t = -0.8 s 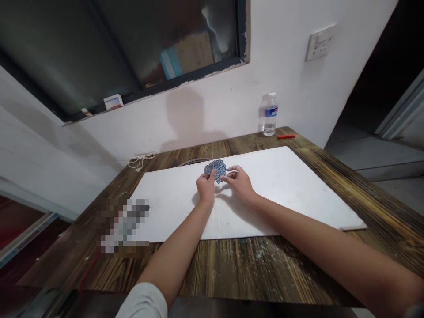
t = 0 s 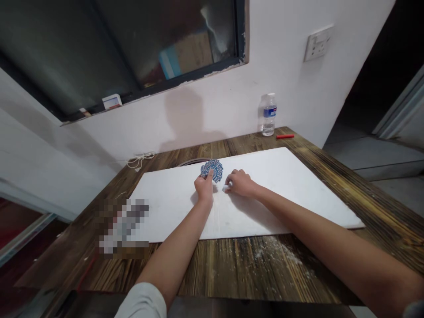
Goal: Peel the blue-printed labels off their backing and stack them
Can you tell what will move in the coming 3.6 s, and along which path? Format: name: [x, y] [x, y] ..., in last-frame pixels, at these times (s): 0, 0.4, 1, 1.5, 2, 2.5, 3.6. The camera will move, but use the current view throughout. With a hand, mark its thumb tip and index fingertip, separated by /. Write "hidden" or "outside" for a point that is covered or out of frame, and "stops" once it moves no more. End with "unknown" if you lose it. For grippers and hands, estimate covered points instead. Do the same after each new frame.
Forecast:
fan of blue-patterned labels: [212, 170] [213, 171] [217, 171] [218, 172] [222, 174] stops
single blue-patterned label: [226, 187] [225, 185] [236, 164] [234, 160] [238, 162] stops
left hand: [213, 169]/[211, 172] [213, 169]/[212, 172] [217, 170]/[215, 172] [219, 170]/[216, 172] [221, 172]/[219, 174] stops
right hand: [225, 191]/[226, 185] [228, 186]/[224, 177] [229, 165]/[232, 165] [230, 161]/[228, 158] [232, 164]/[231, 165] [229, 162]/[231, 161] [234, 165]/[230, 166]

